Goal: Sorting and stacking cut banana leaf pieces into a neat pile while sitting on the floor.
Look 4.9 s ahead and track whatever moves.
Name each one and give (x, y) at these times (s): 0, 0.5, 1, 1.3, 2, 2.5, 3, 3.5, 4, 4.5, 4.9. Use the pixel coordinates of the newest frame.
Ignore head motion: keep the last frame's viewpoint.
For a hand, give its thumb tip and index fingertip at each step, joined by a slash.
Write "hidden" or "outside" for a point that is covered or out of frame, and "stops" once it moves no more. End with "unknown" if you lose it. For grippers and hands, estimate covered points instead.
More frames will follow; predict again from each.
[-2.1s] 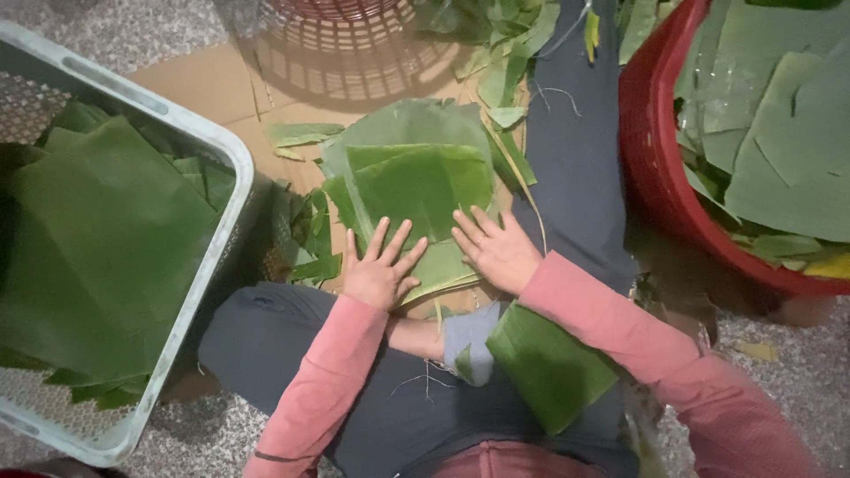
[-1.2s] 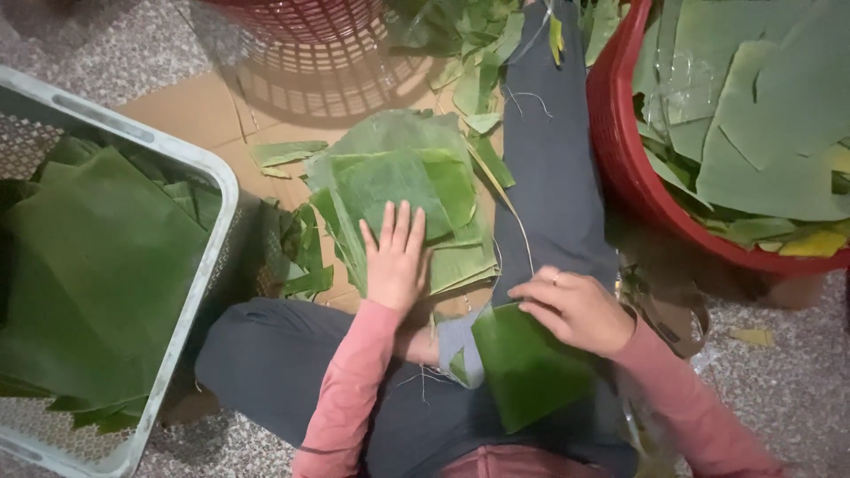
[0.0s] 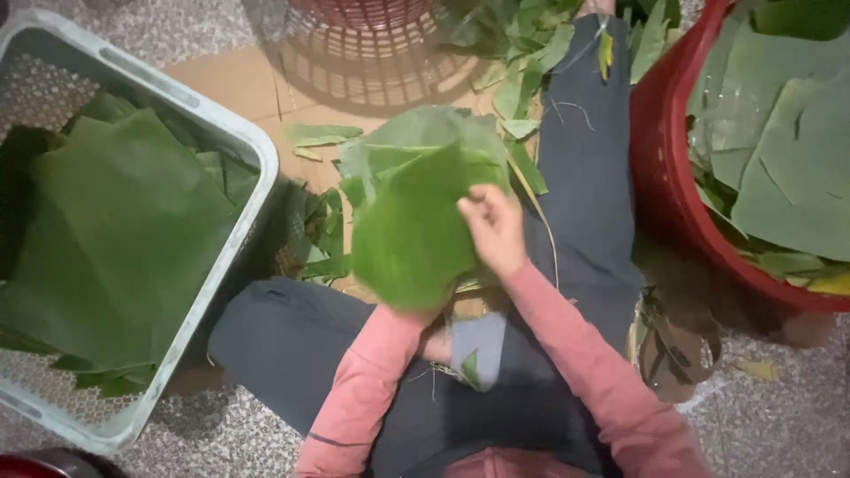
glossy green banana leaf piece: (418, 228) (432, 198) (432, 190) (433, 194) (429, 194) (435, 178) (441, 179) (445, 178) (456, 181) (434, 187) (434, 192)
left hand: (463, 263)/(456, 236) (463, 272)/(453, 264) (406, 253)/(403, 251) (365, 224)/(362, 220) (337, 217)/(315, 193) (350, 214)/(340, 198) (368, 210)/(365, 202) (401, 209)/(399, 211) (405, 209)/(400, 215) (384, 209)/(386, 212) (380, 201)/(358, 194)
right hand: (461, 207)/(467, 193) (489, 185)/(500, 159) (422, 225)/(407, 196) (414, 237)/(401, 202) (407, 270)/(400, 204) (428, 215)/(415, 182) (438, 208)/(421, 185) (444, 199)/(429, 196) (447, 198)/(464, 190) (407, 236)/(399, 201) (405, 241)/(402, 203)

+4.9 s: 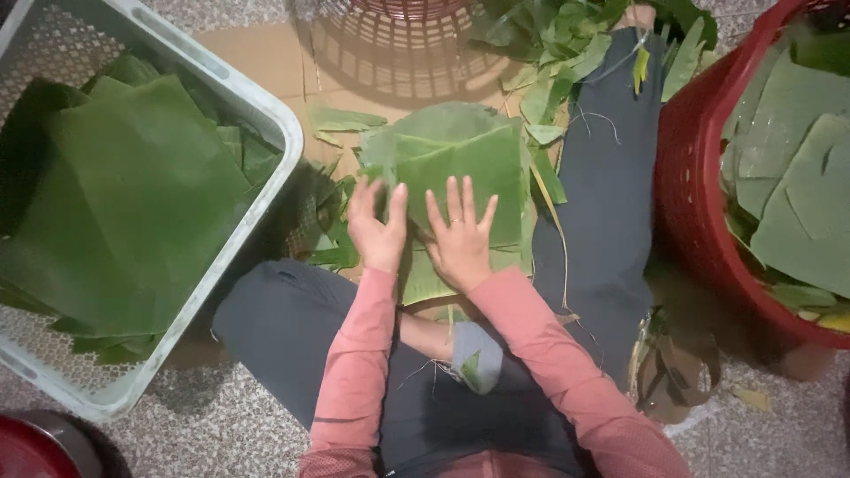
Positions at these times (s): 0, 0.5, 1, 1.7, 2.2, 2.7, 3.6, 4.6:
large banana leaf sheet: (135, 202) (135, 202) (135, 202) (135, 202) (114, 209) (365, 252) (465, 191) (458, 187)
small rectangular banana leaf piece: hidden hidden hidden hidden hidden hidden outside (562, 244)
left hand: (406, 189)/(383, 180) (479, 240)/(463, 196) (469, 221)/(473, 203) (312, 149)/(293, 119) (222, 145)/(189, 132) (400, 345)/(417, 316) (486, 260)/(490, 238) (519, 294)/(512, 295)
right hand: (423, 233)/(425, 194) (485, 241)/(472, 210) (564, 201)/(555, 187) (569, 202)/(560, 190) (565, 204)/(557, 193) (437, 322)/(422, 312) (573, 248)/(574, 235) (585, 318)/(562, 294)

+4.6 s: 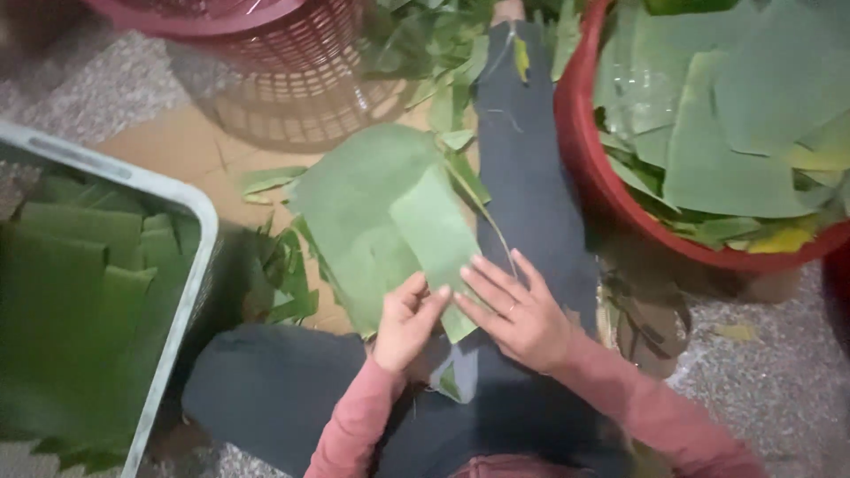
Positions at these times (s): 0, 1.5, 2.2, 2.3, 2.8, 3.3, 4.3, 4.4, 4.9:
small rectangular banana leaf piece: (438, 246) (383, 230) (393, 234) (393, 236) (400, 234) (400, 234) hidden hidden hidden
yellow-edged banana leaf piece: (724, 159) (724, 159) (724, 159) (724, 159) (724, 159) (719, 160) (391, 222) (388, 217) (384, 218)
left hand: (444, 297)/(438, 300) (390, 236)/(370, 205) (389, 246)/(387, 212) (393, 247)/(388, 213) (389, 253)/(388, 219) (383, 251)/(384, 225) (343, 267)/(340, 265) (343, 271)/(346, 274) (336, 265)/(332, 270)
right hand: (488, 307)/(460, 290) (378, 191)/(383, 186) (424, 202)/(423, 177) (395, 216)/(378, 196) (616, 161)/(626, 125) (746, 195)/(747, 162) (435, 190)/(441, 191) (437, 185)/(444, 186) (448, 197)/(451, 182)

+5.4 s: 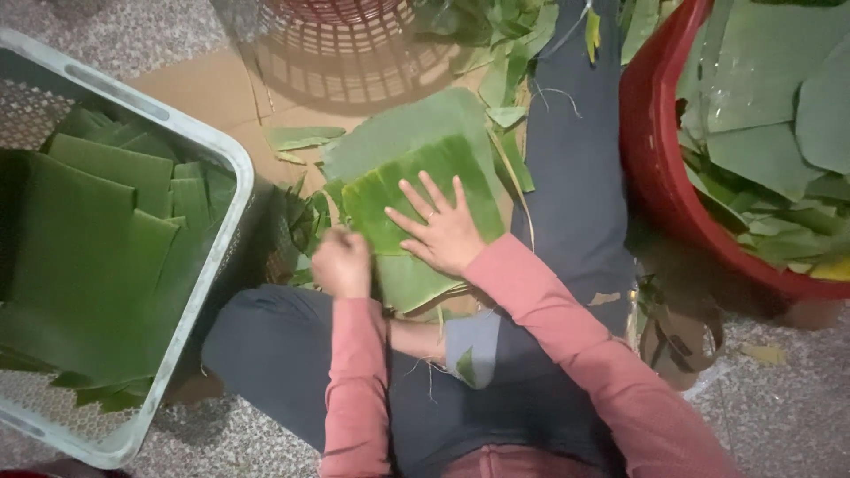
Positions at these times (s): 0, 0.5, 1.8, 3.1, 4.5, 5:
yellow-edged banana leaf piece: (422, 197) (433, 198) (454, 205) stops
squarish green banana leaf piece: (760, 161) (760, 161) (754, 148) (614, 324) (434, 198) (450, 199)
rounded banana leaf piece: (753, 70) (753, 70) (753, 70) (753, 70) (753, 70) (765, 143)
left hand: (346, 240)/(341, 243) (430, 313)/(420, 246) (515, 340)/(500, 284) (644, 401)/(643, 364) (450, 239)/(449, 215) (460, 244)/(456, 214)
right hand: (402, 243)/(388, 211) (454, 217)/(466, 172) (773, 135)/(772, 127) (661, 437)/(662, 428) (536, 189)/(536, 155) (749, 200)/(753, 185)

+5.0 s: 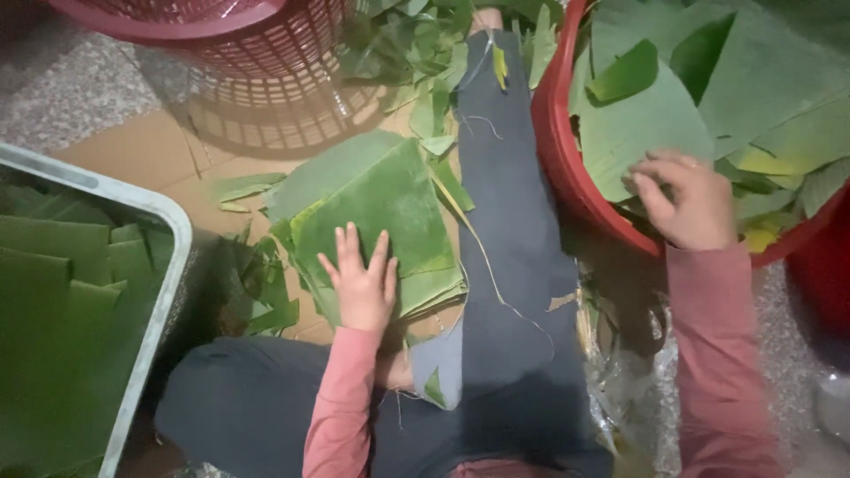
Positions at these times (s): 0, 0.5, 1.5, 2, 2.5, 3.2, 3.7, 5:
rounded banana leaf piece: (644, 133) (627, 123) (375, 232) (378, 221) (375, 232) (377, 232) (377, 232) hidden
large dark banana leaf sheet: (33, 345) (33, 345) (33, 345) (33, 345) (33, 345) (33, 345) outside (359, 217)
left hand: (395, 262)/(386, 234) (383, 268)/(373, 243) (331, 266)/(309, 247) (392, 242)/(373, 208) (404, 245)/(400, 215) (120, 250)/(89, 219) (37, 287)/(17, 288) (362, 271)/(339, 248)
right hand: (633, 184)/(635, 170) (625, 82)/(620, 62) (423, 204)/(444, 164) (418, 197)/(442, 147) (453, 191)/(457, 139) (494, 190)/(493, 168) (493, 195)/(491, 175) (435, 248)/(446, 232)

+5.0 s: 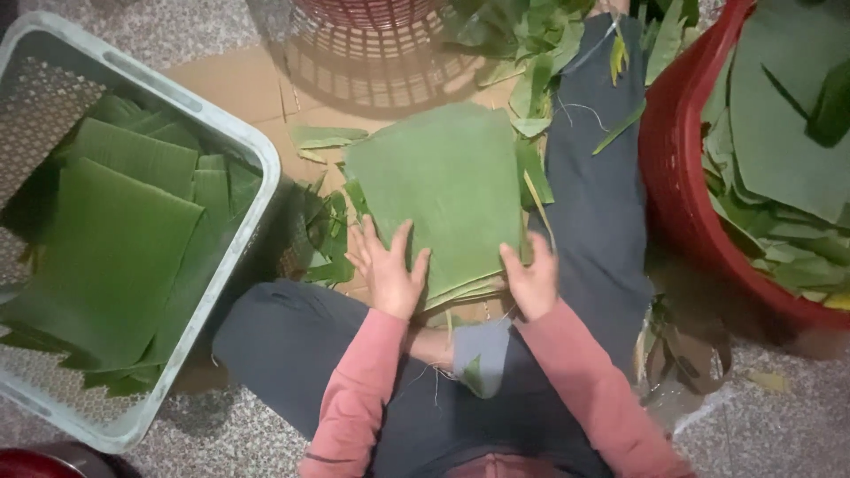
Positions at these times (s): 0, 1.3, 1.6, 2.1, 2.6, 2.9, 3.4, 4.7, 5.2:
large dark banana leaf sheet: (438, 199) (425, 149) stops
small dark curled banana leaf piece: (823, 106) outside (721, 166) (525, 291) (466, 241) (448, 204) (437, 207) (459, 209) (459, 209)
broad banana leaf piece: (784, 146) (784, 146) (784, 146) (784, 146) (784, 146) (784, 146) (784, 146) outside (839, 131)
left hand: (428, 253)/(409, 226) (404, 254)/(360, 227) (526, 313)/(505, 296) (493, 321)/(489, 307) (440, 264)/(416, 234) (425, 248)/(406, 214) (423, 259)/(424, 217) (412, 248)/(411, 222) (437, 257)/(433, 223)
right hand: (506, 245)/(519, 231) outside (743, 270)/(737, 249) (610, 276)/(604, 235) (495, 220)/(498, 180) (470, 180)/(462, 146) (455, 213)/(436, 190) (812, 175)/outside outside

